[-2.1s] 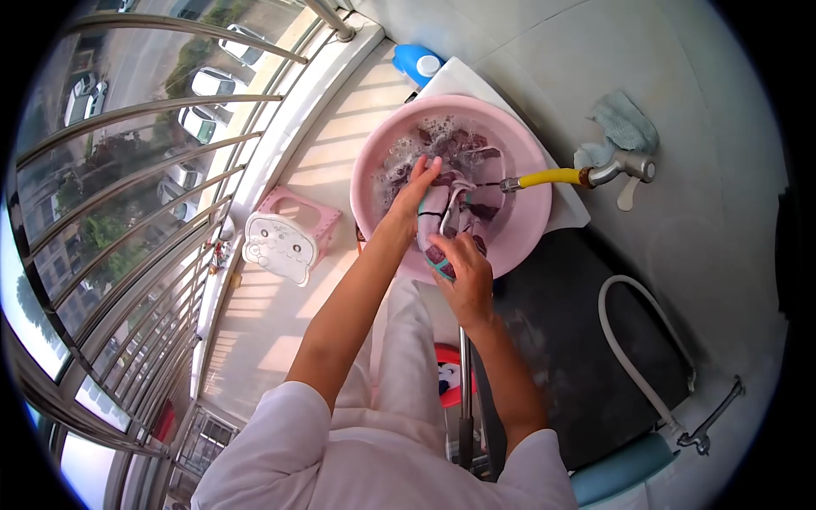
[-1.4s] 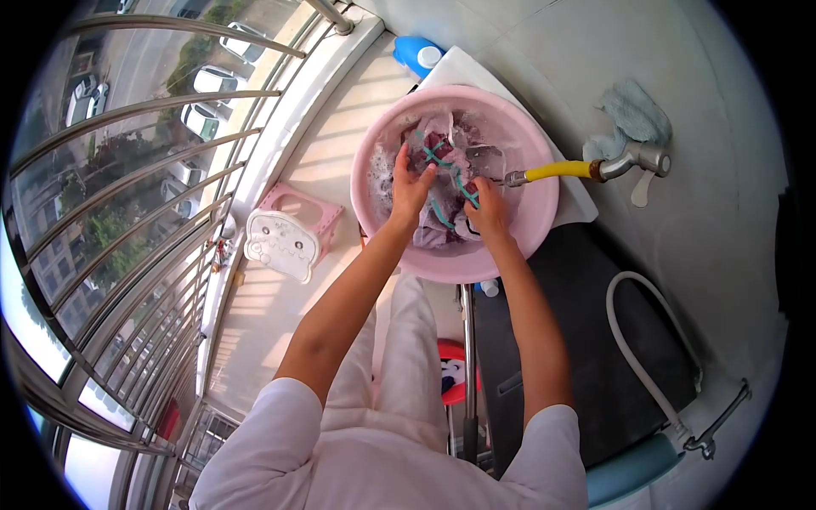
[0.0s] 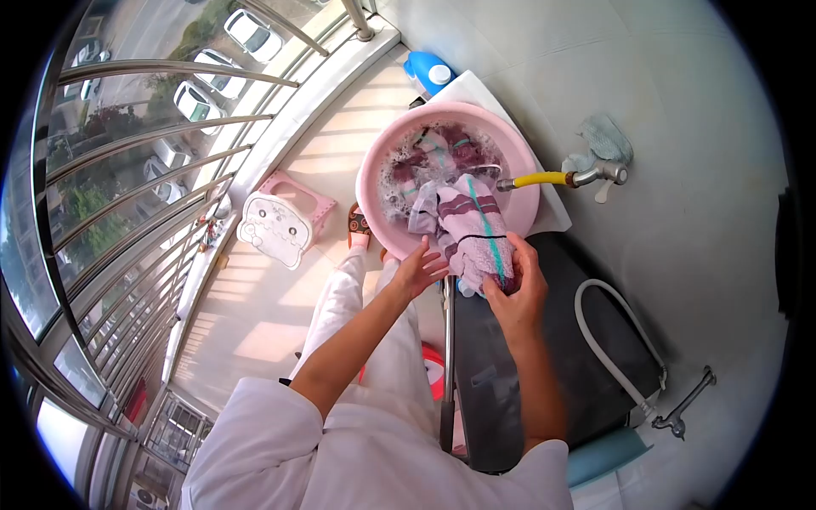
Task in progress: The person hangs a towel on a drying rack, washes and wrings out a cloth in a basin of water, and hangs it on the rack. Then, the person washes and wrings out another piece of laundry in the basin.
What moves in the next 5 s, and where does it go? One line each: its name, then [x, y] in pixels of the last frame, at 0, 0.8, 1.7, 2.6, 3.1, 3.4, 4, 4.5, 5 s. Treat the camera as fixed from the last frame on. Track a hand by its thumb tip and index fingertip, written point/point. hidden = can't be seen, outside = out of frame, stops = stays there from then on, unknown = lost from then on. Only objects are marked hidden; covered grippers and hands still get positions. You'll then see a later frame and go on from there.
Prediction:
pink and purple plaid towel: [469, 232] [498, 260] [461, 241] [447, 271] [479, 272] [497, 310] [493, 295] [489, 312] [483, 319]
left hand: [424, 238]/[433, 244] [476, 239]/[486, 246] [468, 263]/[464, 243] [398, 246]/[441, 241] [459, 264]/[457, 223] [505, 336]/[537, 311] [507, 370]/[512, 363] [498, 376]/[501, 370] [484, 373]/[490, 368]
right hand: [490, 274]/[508, 241] [587, 266]/[572, 247] [467, 196]/[467, 191] [445, 308]/[462, 280] [564, 294]/[538, 279] [532, 257]/[506, 248] [494, 255]/[493, 268] [466, 279]/[475, 286] [460, 285]/[466, 293]

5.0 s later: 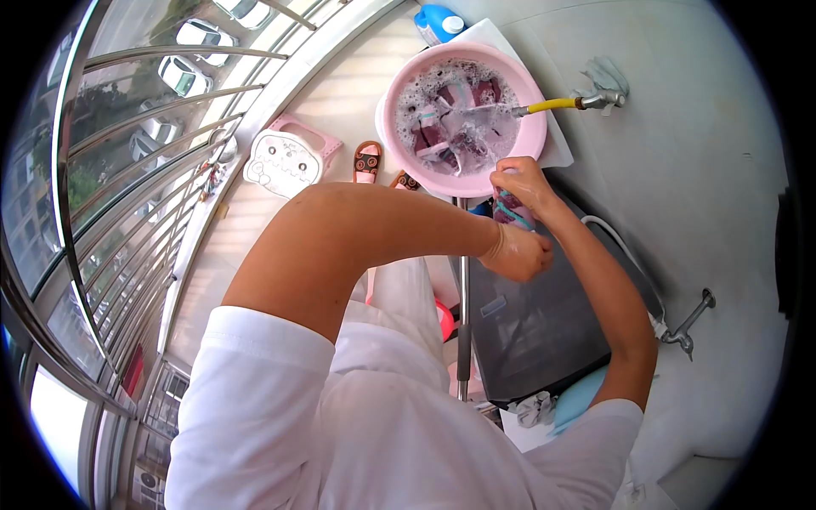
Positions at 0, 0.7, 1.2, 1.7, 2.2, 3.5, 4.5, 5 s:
pink and purple plaid towel: [514, 212] [436, 254] [278, 398] [210, 448] [200, 438] [214, 411] [326, 401] [478, 335]
left hand: [515, 266]/[521, 261] [373, 253]/[369, 222] [267, 424]/[245, 416] [229, 425]/[200, 427] [188, 437]/[187, 431] [196, 383]/[200, 365] [317, 415]/[328, 368] [444, 361]/[493, 303]
right hand: [493, 180]/[498, 188] [578, 235]/[545, 210] [293, 375]/[272, 332] [224, 473]/[210, 476] [193, 441]/[167, 440] [229, 452]/[206, 440] [342, 389]/[331, 368] [534, 284]/[517, 268]

